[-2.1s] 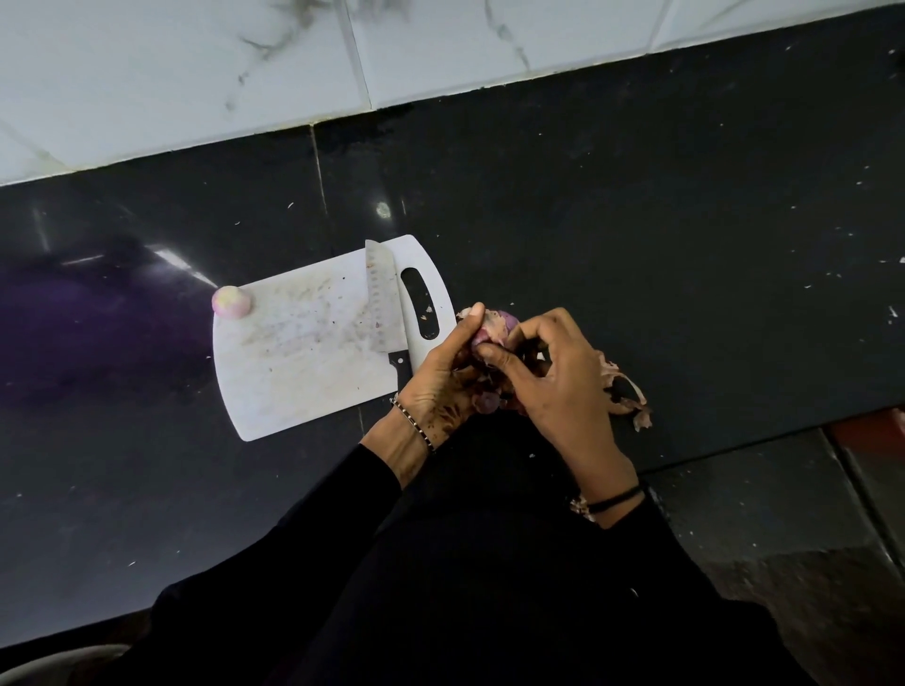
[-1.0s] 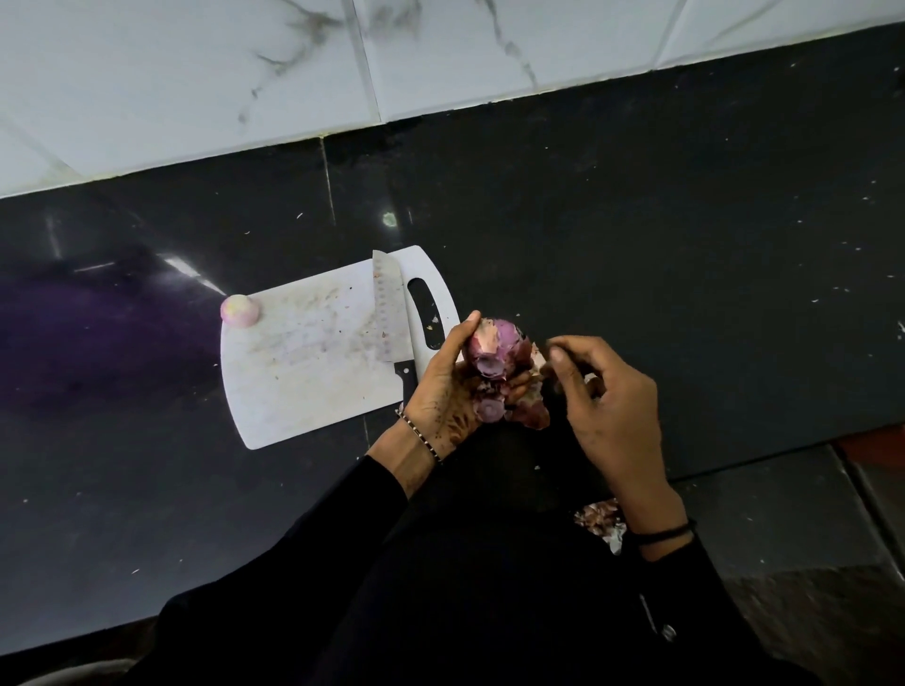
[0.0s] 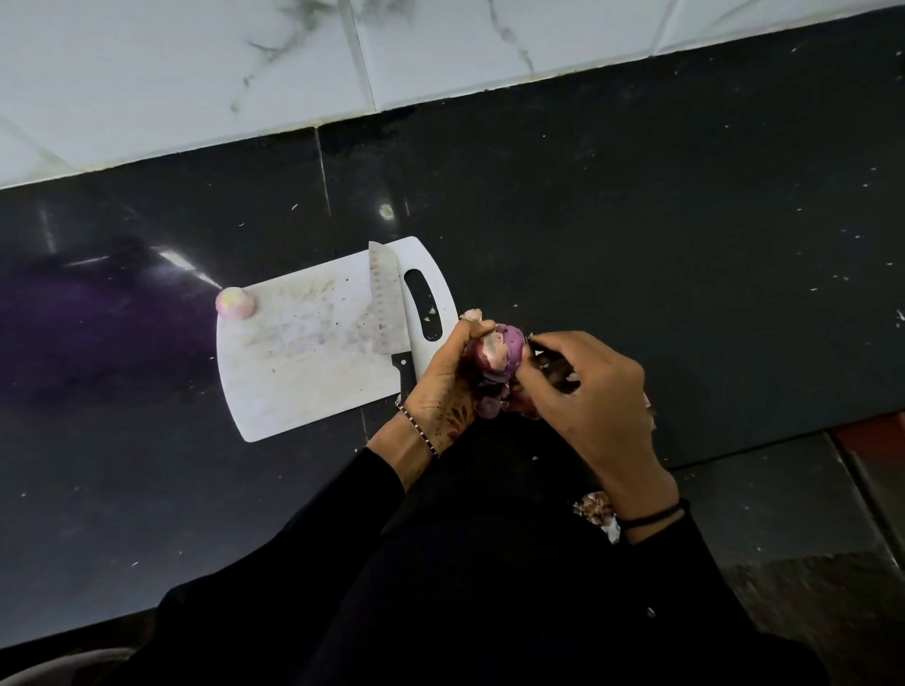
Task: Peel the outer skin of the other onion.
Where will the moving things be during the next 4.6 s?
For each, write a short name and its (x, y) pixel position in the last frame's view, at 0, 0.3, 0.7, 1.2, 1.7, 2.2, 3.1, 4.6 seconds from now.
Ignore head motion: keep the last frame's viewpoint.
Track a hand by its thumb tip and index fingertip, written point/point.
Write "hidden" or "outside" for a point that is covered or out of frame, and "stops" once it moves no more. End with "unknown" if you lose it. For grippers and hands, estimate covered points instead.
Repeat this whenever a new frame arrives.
left hand: (494, 324)/(517, 351) (491, 327)/(519, 358) (490, 326)/(514, 348) (490, 323)/(511, 340) (491, 323)/(504, 332) (494, 334)/(509, 350) (490, 335)/(507, 350) (491, 336)/(504, 334)
right hand: (528, 357)/(534, 342) (525, 358)/(533, 345) (526, 353)/(529, 336) (530, 347)/(531, 332) (527, 349)/(523, 334) (503, 361)/(527, 348) (510, 352)/(519, 332) (518, 347)/(519, 332)

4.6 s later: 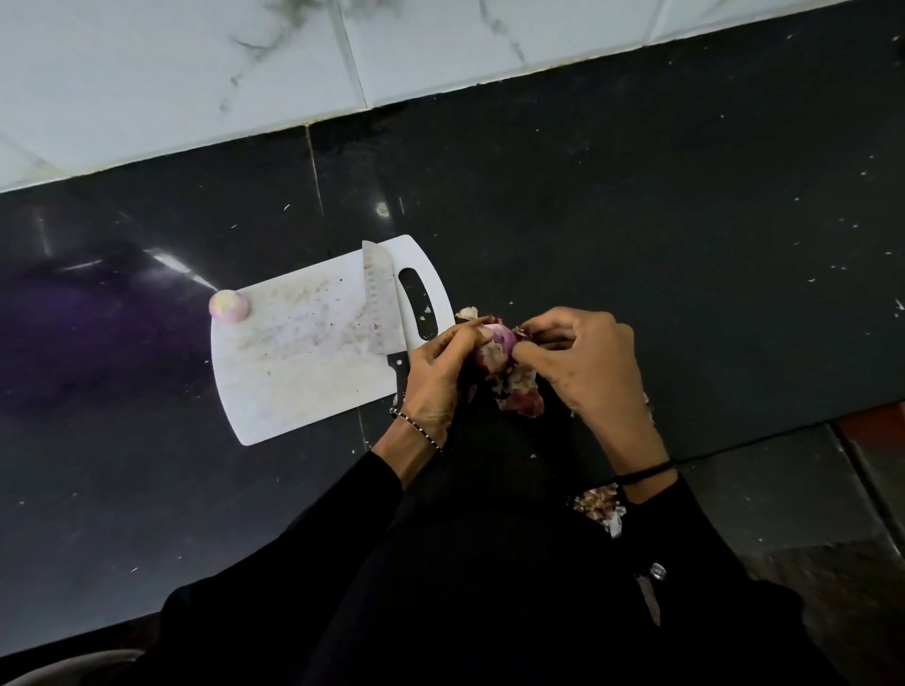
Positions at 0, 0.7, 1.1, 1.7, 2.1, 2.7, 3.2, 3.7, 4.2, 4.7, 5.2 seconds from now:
red onion: (495, 348) (497, 335) (487, 329) (489, 331) (485, 326) (507, 335) (507, 344) stops
left hand: (485, 334)/(499, 332) (485, 316)/(500, 330) (472, 315)/(498, 325) (472, 319)/(494, 326) (461, 309)/(492, 325) (497, 326)/(509, 331) (506, 317)/(521, 348) (509, 322)/(520, 356) (509, 318)/(519, 353) (502, 313)/(523, 338) (498, 312)/(516, 342)
right hand: (513, 345)/(514, 329) (531, 334)/(539, 319) (556, 324)/(558, 319) (578, 334)/(583, 332) (582, 333)/(587, 332) (551, 324)/(560, 303) (491, 376)/(520, 335) (493, 383)/(520, 355) (511, 364)/(526, 339) (524, 346)/(535, 334) (515, 347)/(533, 329)

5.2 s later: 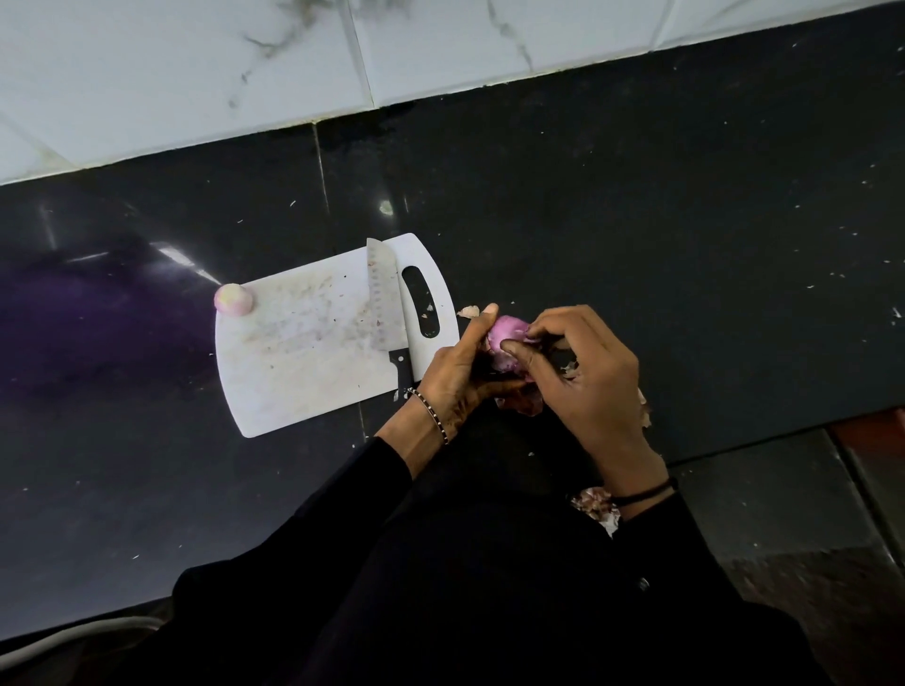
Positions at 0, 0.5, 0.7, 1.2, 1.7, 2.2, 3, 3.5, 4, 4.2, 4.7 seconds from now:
red onion: (509, 342) (504, 339) (506, 342) (509, 340) (513, 338) (498, 318) (503, 323) (512, 336) (515, 336) (513, 336) (506, 341)
left hand: (500, 311)/(517, 341) (498, 308)/(507, 349) (498, 311)/(507, 345) (509, 305)/(522, 335) (512, 309)/(533, 332) (485, 299)/(511, 321) (518, 321)/(516, 325) (536, 352)/(522, 323) (527, 350)/(524, 332) (524, 335)/(523, 330) (533, 345)/(523, 332)
right hand: (516, 346)/(534, 329) (527, 345)/(528, 338) (531, 346)/(532, 337) (534, 339)/(537, 327) (547, 324)/(547, 314) (579, 323)/(577, 311) (550, 332)/(552, 320) (526, 348)/(554, 315) (534, 346)/(560, 316) (554, 335)/(565, 318) (561, 337)/(565, 323)

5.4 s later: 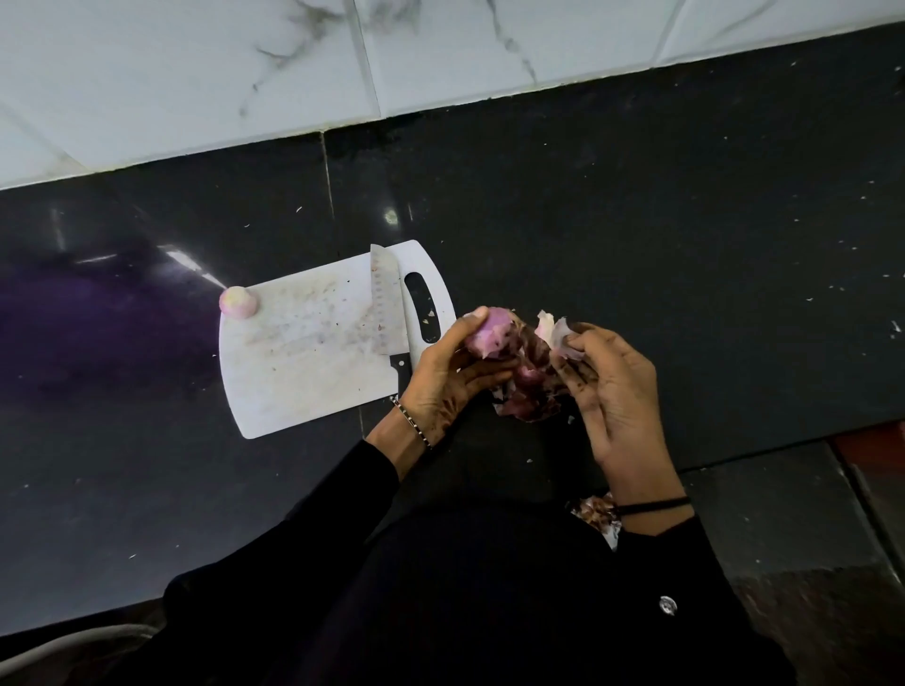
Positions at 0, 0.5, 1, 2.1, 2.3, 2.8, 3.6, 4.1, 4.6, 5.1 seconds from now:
red onion: (493, 334) (505, 336) (511, 345) (501, 347) (503, 352) (502, 351) (499, 343) (503, 343) (507, 350) (510, 355)
left hand: (488, 321)/(503, 330) (499, 328)/(506, 336) (511, 315)/(525, 341) (506, 323)/(520, 344) (509, 323)/(519, 342) (500, 312)/(526, 336) (493, 302)/(518, 333) (499, 317)/(523, 331) (506, 331)/(522, 339) (522, 360)/(522, 347)
right hand: (568, 338)/(566, 330) (560, 341)/(563, 327) (508, 369)/(527, 334) (528, 350)/(532, 333) (530, 353)/(525, 333) (532, 348)/(529, 324) (530, 340)/(529, 324) (516, 349)/(534, 341) (552, 325)/(559, 324) (573, 325)/(568, 337)

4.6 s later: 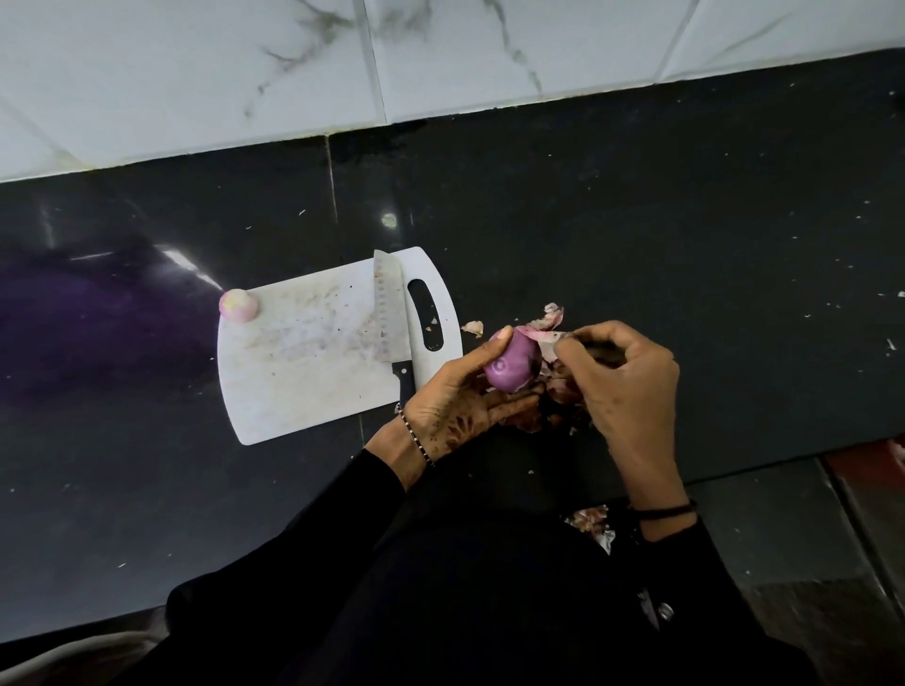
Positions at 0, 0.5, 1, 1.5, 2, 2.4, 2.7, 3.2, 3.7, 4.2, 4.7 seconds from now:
red onion: (512, 361) (515, 366) (504, 355) (510, 359) (499, 353) (492, 340) (493, 336) (484, 329) (487, 337) (496, 356) (501, 356)
left hand: (512, 342)/(527, 349) (530, 372)/(526, 357) (521, 350)/(521, 346) (518, 364)/(519, 349) (509, 353)/(523, 349) (476, 327)/(502, 350) (476, 325)/(506, 350) (466, 319)/(500, 344) (476, 332)/(497, 337) (505, 365)/(509, 344) (504, 347)/(509, 354)
right hand: (560, 337)/(566, 336) (579, 337)/(574, 349) (531, 348)/(540, 317) (553, 341)/(549, 338) (573, 341)/(567, 335) (587, 351)/(591, 348) (570, 358)/(584, 338) (551, 387)/(555, 358) (527, 354)/(532, 334) (530, 351)/(528, 336) (539, 349)/(541, 332)

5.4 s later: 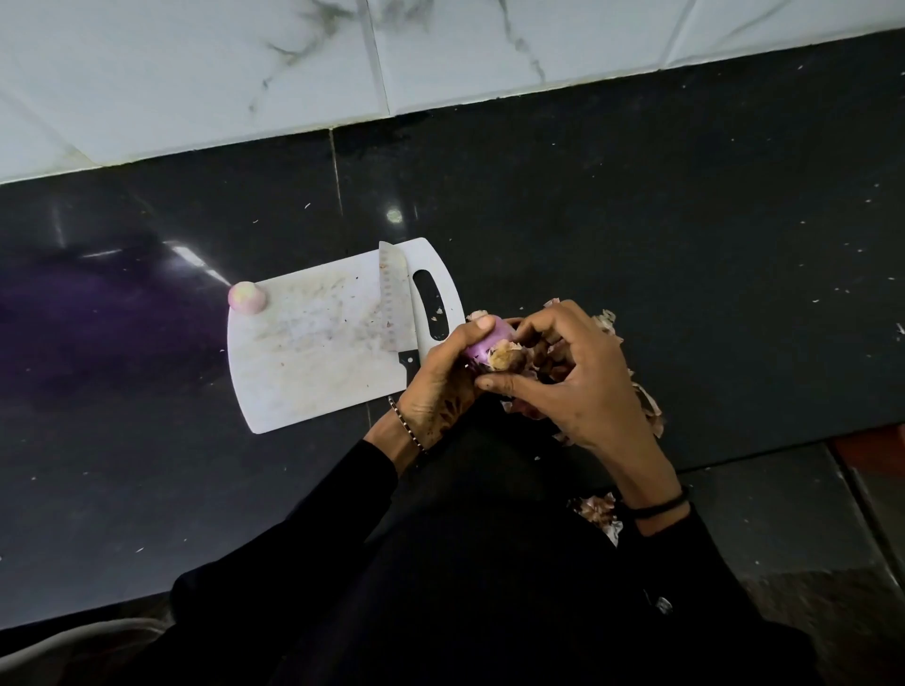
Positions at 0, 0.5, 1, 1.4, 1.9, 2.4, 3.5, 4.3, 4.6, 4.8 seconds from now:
left hand: (489, 321)/(523, 330) (491, 315)/(512, 334) (483, 311)/(497, 326) (494, 313)/(517, 330) (504, 320)/(522, 339) (497, 316)/(516, 343) stops
right hand: (482, 381)/(513, 339) (513, 361)/(519, 349) (530, 355)/(534, 349) (500, 371)/(522, 331) (496, 365)/(508, 340) (492, 363)/(509, 347) (487, 380)/(507, 343) (489, 376)/(504, 355) (488, 370)/(515, 337) (495, 363)/(508, 332)

